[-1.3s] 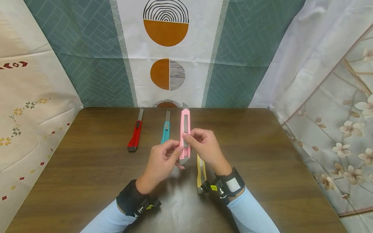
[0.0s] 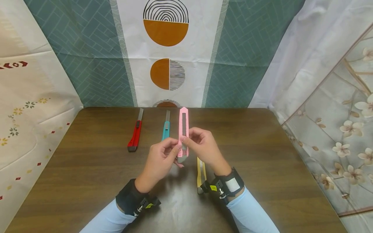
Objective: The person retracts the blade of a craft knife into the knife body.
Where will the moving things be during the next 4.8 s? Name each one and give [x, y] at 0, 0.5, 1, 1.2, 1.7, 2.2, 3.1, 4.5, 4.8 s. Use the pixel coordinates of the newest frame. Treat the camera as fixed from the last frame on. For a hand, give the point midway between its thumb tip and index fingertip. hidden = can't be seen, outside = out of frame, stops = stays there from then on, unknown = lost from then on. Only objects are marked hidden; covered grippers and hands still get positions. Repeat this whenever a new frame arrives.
pink craft knife: [184, 133] [183, 132] [182, 132] [182, 132] [181, 131] [181, 131] [188, 156] [190, 170] [190, 171]
left hand: [182, 147] [182, 146] [181, 145] [181, 145] [180, 144] [180, 144] [186, 169] [187, 189] [187, 190]
right hand: [179, 139] [179, 140] [178, 141] [178, 140] [178, 141] [178, 141] [186, 143] [189, 159] [189, 159]

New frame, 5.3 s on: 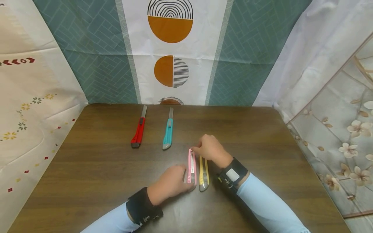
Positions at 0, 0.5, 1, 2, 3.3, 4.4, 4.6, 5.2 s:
teal craft knife: [168, 133] [168, 133] [172, 131] [190, 141] [193, 144] stops
left hand: [188, 181] [164, 139] [169, 138] [189, 152] [191, 159] stops
right hand: [193, 152] [197, 138] [193, 136] [186, 126] [191, 128] stops

